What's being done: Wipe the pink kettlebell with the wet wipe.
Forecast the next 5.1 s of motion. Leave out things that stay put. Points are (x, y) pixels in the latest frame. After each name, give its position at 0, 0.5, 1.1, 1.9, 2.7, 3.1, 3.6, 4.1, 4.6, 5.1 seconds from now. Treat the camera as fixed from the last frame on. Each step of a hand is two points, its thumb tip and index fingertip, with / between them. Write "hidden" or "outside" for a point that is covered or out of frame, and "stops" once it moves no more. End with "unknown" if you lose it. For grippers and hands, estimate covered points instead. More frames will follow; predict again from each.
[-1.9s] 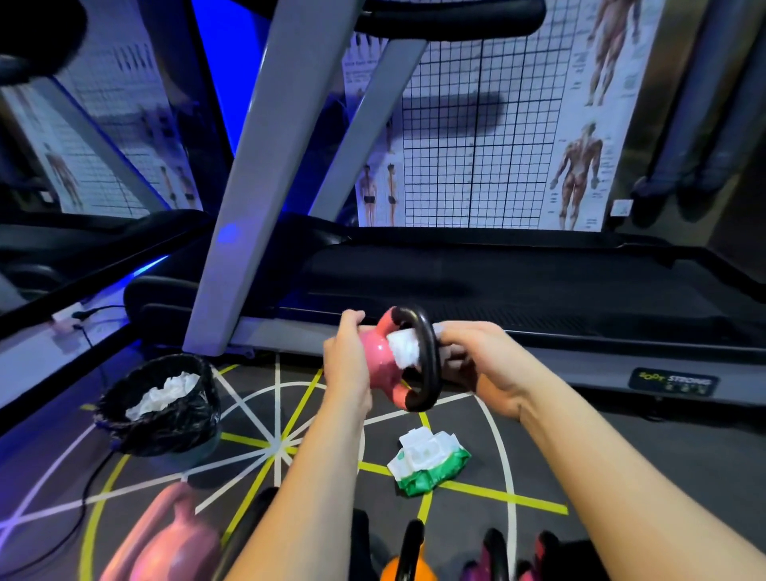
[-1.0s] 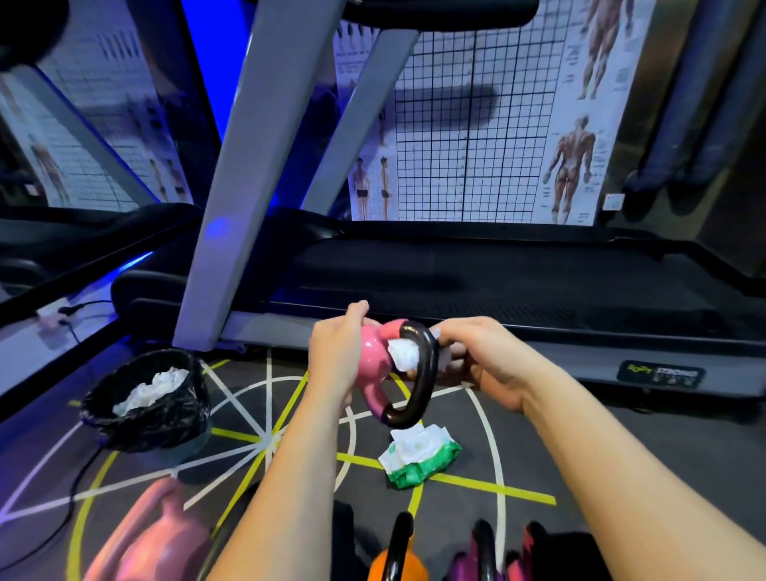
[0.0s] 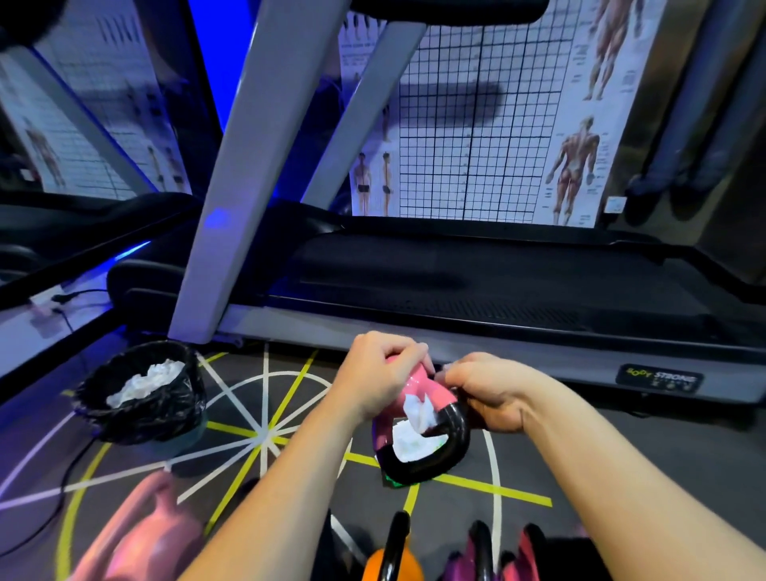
small pink kettlebell with black handle: (415, 413) (416, 417) (415, 391) (392, 360) (389, 368) (394, 365) (403, 362) (399, 359) (393, 365) (390, 353)
white wet wipe: (419, 411) (424, 410) (422, 343) (435, 320) (396, 332) (398, 322) (391, 305) (394, 307) (387, 307) (386, 310)
left hand: (423, 346)/(430, 376) (423, 349)/(429, 375) (410, 329)/(412, 356) (378, 335)/(402, 349) (396, 338)/(415, 339) (396, 346)/(415, 341) (400, 348)/(421, 357) (407, 337)/(419, 343) (403, 341)/(411, 349) (395, 344)/(410, 353)
right hand: (432, 394)/(428, 393) (429, 383)/(428, 389) (444, 360)/(429, 350) (443, 305)/(456, 289) (398, 332)/(380, 316) (403, 325)/(385, 313) (407, 314)/(392, 306) (405, 316)/(391, 309) (399, 317)/(382, 308) (396, 317)/(376, 312)

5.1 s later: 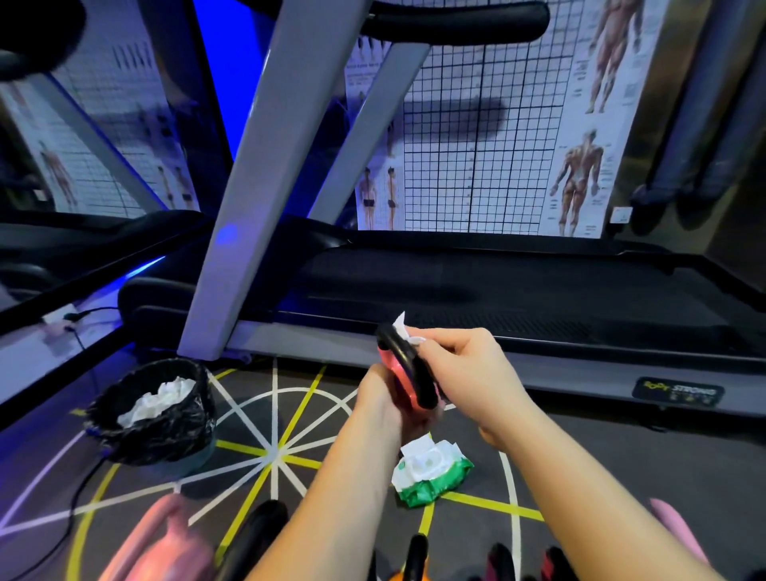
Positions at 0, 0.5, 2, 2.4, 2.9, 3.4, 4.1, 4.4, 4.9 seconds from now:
small pink kettlebell with black handle: (408, 371) (396, 373) (366, 374) (382, 367) (475, 389) (506, 431) (428, 365) (442, 369) (438, 373)
white wet wipe: (406, 329) (395, 333) (378, 364) (377, 381) (506, 358) (544, 393) (487, 335) (465, 341) (458, 353)
left hand: (413, 362)/(429, 371) (404, 353)/(424, 366) (385, 359)/(387, 363) (373, 363)/(394, 366) (432, 356)/(484, 396) (495, 376)/(550, 427) (416, 361)/(440, 357) (422, 351)/(442, 358) (421, 366)/(447, 361)
right hand: (416, 336)/(396, 331) (411, 341)/(388, 335) (409, 375)/(370, 362) (411, 357)/(389, 367) (506, 334)/(500, 340) (522, 358)/(525, 371) (512, 320)/(508, 324) (448, 332)/(457, 341) (447, 346)/(434, 356)

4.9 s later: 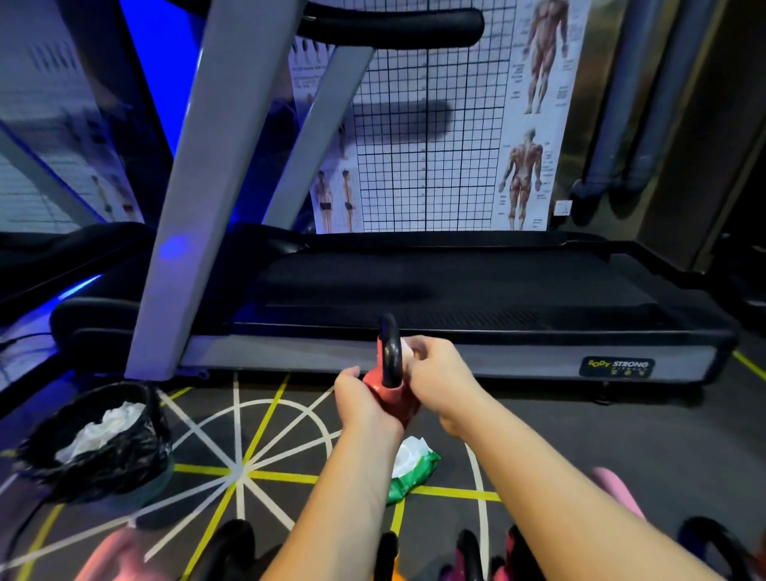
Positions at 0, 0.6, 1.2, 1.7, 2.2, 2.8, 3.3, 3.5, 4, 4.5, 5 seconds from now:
small pink kettlebell with black handle: (390, 371) (390, 375) (391, 376) (368, 368) (377, 378) (362, 370) (336, 363) (345, 364) (337, 363) (352, 362) (385, 410)
white wet wipe: (408, 350) (406, 328) (395, 302) (375, 318) (375, 307) (377, 323) (357, 346) (368, 348) (358, 374) (393, 387) (436, 429)
large black kettlebell: (227, 553) (227, 553) (227, 553) (227, 553) (227, 553) (227, 553) (227, 553) (227, 553) (227, 553) (227, 553) outside
left hand: (374, 366)/(398, 359) (374, 364)/(394, 364) (369, 359)/(388, 365) (363, 372)/(381, 359) (364, 376)/(375, 371) (346, 376)/(354, 349) (325, 377)/(337, 347) (325, 381)/(338, 357) (326, 383)/(345, 360) (333, 383)/(344, 366) (349, 392)/(359, 389)
right hand: (397, 344)/(385, 355) (406, 330)/(398, 321) (409, 323)/(399, 301) (382, 334)/(371, 305) (393, 329)/(374, 301) (385, 336)/(370, 320) (366, 357)/(346, 364) (377, 369)/(368, 394) (371, 384)/(361, 410) (415, 359)/(425, 380) (401, 344)/(395, 395)

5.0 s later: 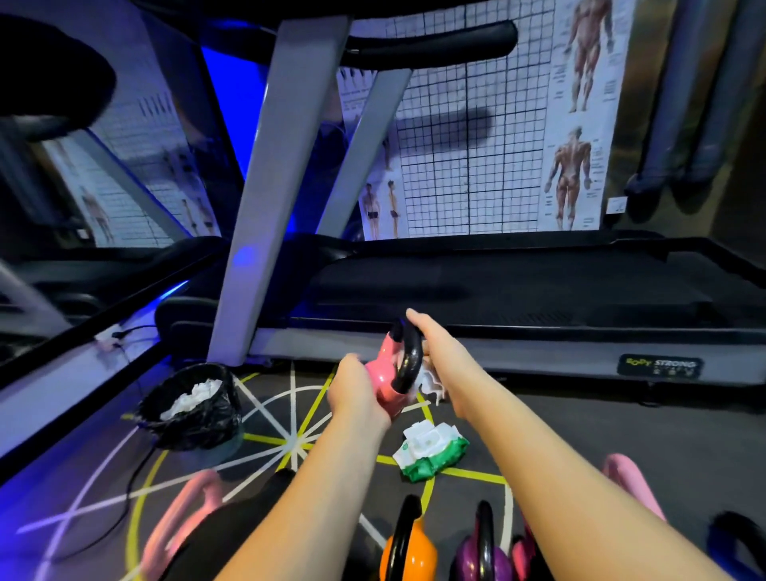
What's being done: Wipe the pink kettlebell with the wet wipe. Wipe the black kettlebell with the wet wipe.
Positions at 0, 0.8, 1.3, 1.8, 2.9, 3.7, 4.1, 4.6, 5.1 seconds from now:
small pink kettlebell with black handle: (394, 369) (330, 465) (330, 507) (351, 551) (336, 568) stops
white wet wipe: (429, 381) (320, 463) (362, 513) (369, 574) (342, 518) hidden hidden hidden hidden
large black kettlebell: (275, 504) (283, 553) (273, 544) (271, 531) (274, 550) (254, 575) outside outside outside
left hand: (368, 356)/(379, 357) (266, 501)/(274, 507) (273, 474)/(262, 510) (282, 478)/(256, 513) (284, 513)/(268, 535) (266, 575)/(260, 574) outside outside outside
right hand: (402, 316)/(399, 355) (308, 428)/(322, 443) (332, 478)/(341, 489) (351, 533)/(364, 551) (354, 506)/(349, 496) (266, 513)/(255, 508) (245, 538)/(239, 535) outside outside

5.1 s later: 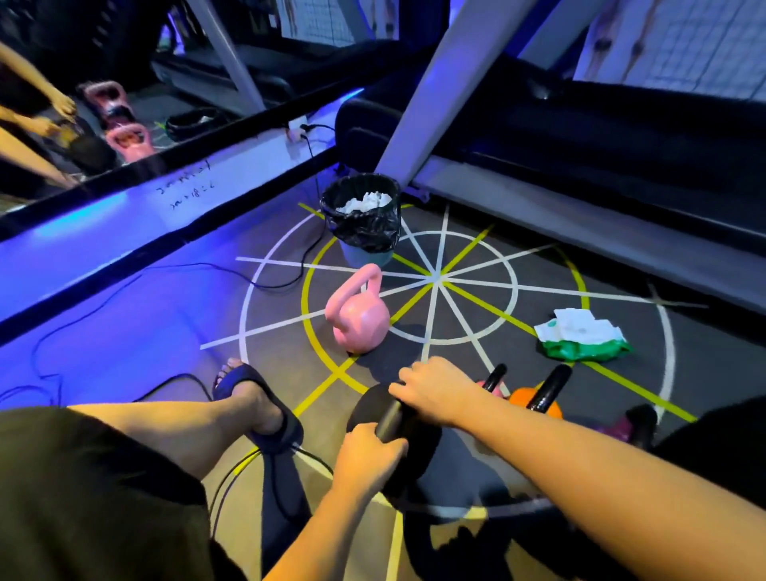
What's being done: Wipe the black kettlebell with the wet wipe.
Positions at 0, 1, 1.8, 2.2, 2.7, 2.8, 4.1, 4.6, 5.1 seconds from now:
white wet wipe: hidden (442, 355) (435, 406) (434, 405) (436, 379) (430, 364) (404, 356) (408, 355) (413, 354)
large black kettlebell: (395, 437) (403, 396) (389, 407) (388, 407) (387, 412) (388, 413) (379, 415) (380, 414) (385, 417)
left hand: (400, 452)/(389, 457) (403, 384)/(393, 382) (396, 362)/(369, 383) (389, 364)/(367, 384) (384, 360)/(369, 382) (382, 358)/(371, 381) (346, 369)/(363, 370) (345, 375)/(361, 374) (336, 369)/(351, 374)
right hand: (412, 401)/(402, 388) (457, 362)/(442, 362) (436, 404)/(426, 392) (433, 404)/(427, 390) (440, 388)/(430, 366) (442, 379)/(433, 360) (432, 390)/(401, 356) (434, 384)/(407, 352) (438, 380)/(412, 353)

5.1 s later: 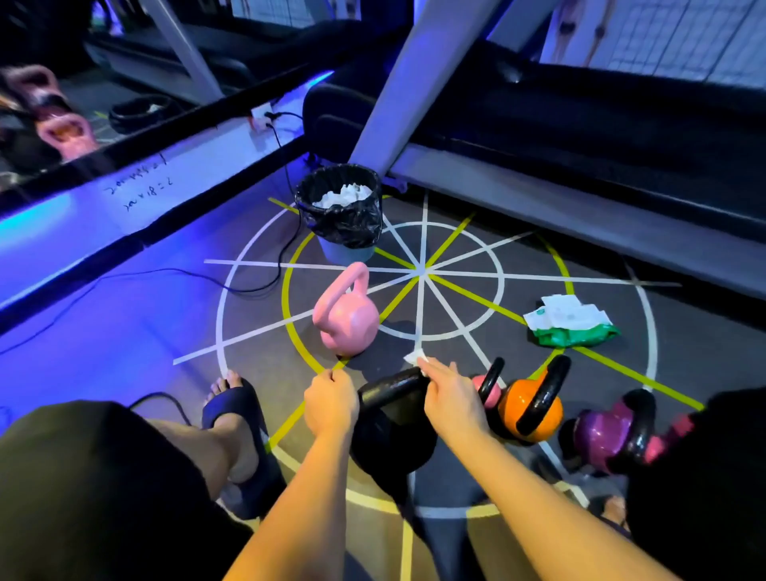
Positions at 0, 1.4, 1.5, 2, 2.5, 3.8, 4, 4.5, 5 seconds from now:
white wet wipe: (415, 357) (338, 399) (340, 396) (348, 388) (359, 390) (378, 380) (354, 380) (345, 391) (355, 383)
left hand: (334, 379)/(349, 383) (351, 433)/(317, 383) (352, 434)/(319, 380) (350, 432)/(320, 373) (353, 390)/(355, 366) (372, 390)/(380, 385) (349, 380)/(357, 391) (338, 390)/(341, 416) (347, 382)/(357, 391)
right hand: (443, 383)/(413, 357) (375, 426)/(341, 412) (380, 420)/(342, 402) (372, 406)/(356, 366) (359, 392)/(355, 354) (397, 406)/(410, 382) stops

